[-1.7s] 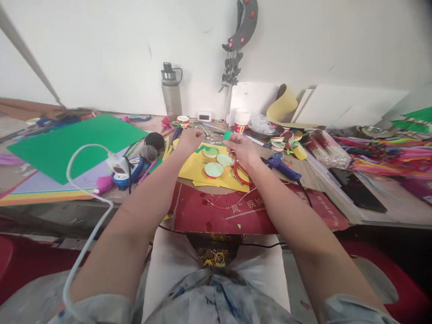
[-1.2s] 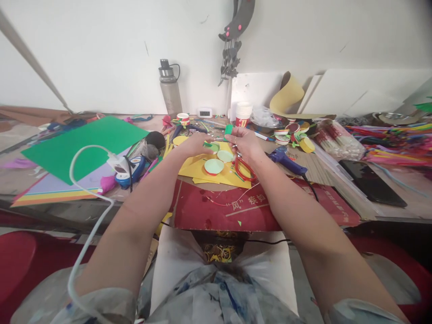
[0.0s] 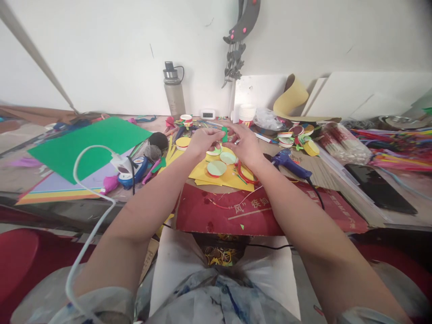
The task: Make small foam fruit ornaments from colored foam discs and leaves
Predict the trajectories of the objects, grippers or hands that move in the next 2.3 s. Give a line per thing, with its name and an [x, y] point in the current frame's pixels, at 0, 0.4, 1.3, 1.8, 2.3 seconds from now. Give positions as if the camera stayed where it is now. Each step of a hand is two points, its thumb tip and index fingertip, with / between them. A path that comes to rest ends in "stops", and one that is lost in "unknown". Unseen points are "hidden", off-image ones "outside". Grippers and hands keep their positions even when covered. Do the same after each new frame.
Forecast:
red-handled scissors: [242, 169] [242, 169] [242, 169] [242, 169] [241, 154]
small green foam piece: [225, 134] [226, 130] [228, 136] [215, 127] [213, 128]
left hand: [231, 133]/[224, 137] [226, 132]/[227, 137] [235, 135]/[230, 138] [218, 128]/[214, 130] [215, 127]/[212, 127]
right hand: [224, 145]/[220, 126] [225, 129]/[226, 125] [228, 128]/[231, 134] [244, 157]/[245, 155] [246, 161]/[248, 157]

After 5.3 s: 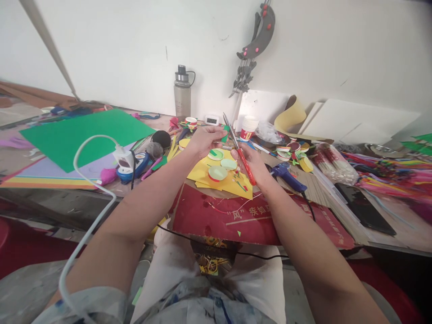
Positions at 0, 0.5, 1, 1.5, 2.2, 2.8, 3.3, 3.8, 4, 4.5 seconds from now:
red-handled scissors: hidden [237, 149] [246, 145] [251, 140] [257, 138] [254, 136] [238, 145] stops
small green foam piece: [225, 132] [225, 133] [225, 135] [236, 151] [240, 146] [237, 138] [223, 126] stops
left hand: [234, 131]/[225, 134] [234, 132]/[226, 134] [230, 135]/[227, 138] [235, 154]/[235, 156] [241, 149]/[238, 149] [237, 138]/[233, 140] [222, 126]/[219, 126] [223, 128]/[219, 128] stops

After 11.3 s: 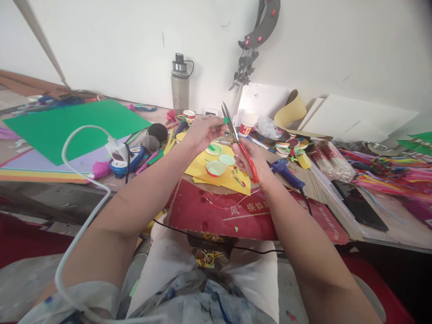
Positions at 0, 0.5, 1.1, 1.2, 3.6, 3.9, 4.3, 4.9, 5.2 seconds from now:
red-handled scissors: [238, 142] [239, 143] [238, 146] [238, 146] [239, 143] [247, 137] [255, 131] [260, 133] [262, 134]
small green foam piece: [225, 121] [223, 124] [221, 127] [221, 127] [224, 123] [230, 128] [237, 143] [237, 134] [241, 132]
left hand: [227, 120]/[219, 119] [222, 124]/[216, 120] [224, 123]/[215, 126] [223, 124]/[214, 127] [225, 124]/[219, 123] [230, 128]/[226, 129] [235, 144]/[233, 145] [242, 140]/[236, 141] [246, 137]/[238, 139]
right hand: [227, 145]/[234, 152] [231, 147]/[234, 152] [230, 150]/[235, 156] [230, 151]/[235, 157] [229, 149]/[237, 154] [235, 135]/[242, 145] [237, 138]/[248, 132] [242, 133]/[253, 135] [244, 133]/[255, 138]

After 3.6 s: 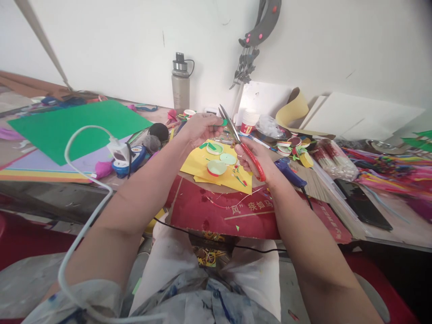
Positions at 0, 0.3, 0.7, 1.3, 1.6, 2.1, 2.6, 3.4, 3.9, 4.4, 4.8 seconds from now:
red-handled scissors: [240, 142] [247, 135] [256, 130] [261, 132] [263, 133] [263, 128] [245, 138] [238, 142] stops
small green foam piece: [225, 122] [230, 127] [237, 142] [238, 133] [242, 130] [237, 129] [227, 121] [223, 123] stops
left hand: [226, 123]/[220, 122] [231, 127]/[226, 128] [236, 143]/[233, 144] [243, 139]/[236, 140] [247, 136]/[239, 138] [244, 132]/[233, 138] [233, 123]/[225, 126] [227, 124]/[221, 128] stops
right hand: [230, 148]/[238, 153] [236, 134]/[243, 144] [238, 137]/[249, 131] [243, 132]/[254, 134] [245, 132]/[256, 137] [249, 127]/[256, 132] [235, 136]/[236, 146] [228, 143]/[234, 152] [230, 140]/[234, 153] [226, 143]/[232, 152] [224, 147]/[229, 154]

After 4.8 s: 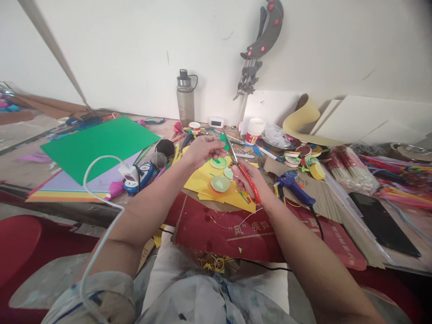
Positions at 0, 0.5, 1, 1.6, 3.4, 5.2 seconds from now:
red-handled scissors: [238, 164] [238, 164] [254, 157] [249, 154] [246, 158] hidden
small green foam piece: [224, 141] [224, 142] [226, 148] [238, 165] [227, 149] [226, 145]
left hand: [230, 143]/[222, 147] [231, 143]/[222, 147] [228, 150]/[223, 153] [231, 167]/[232, 166] [229, 152]/[223, 150] [226, 146]/[223, 146]
right hand: [227, 169]/[233, 173] [225, 169]/[232, 175] [239, 155]/[246, 163] [239, 160]/[247, 150] [234, 165]/[236, 159] unknown

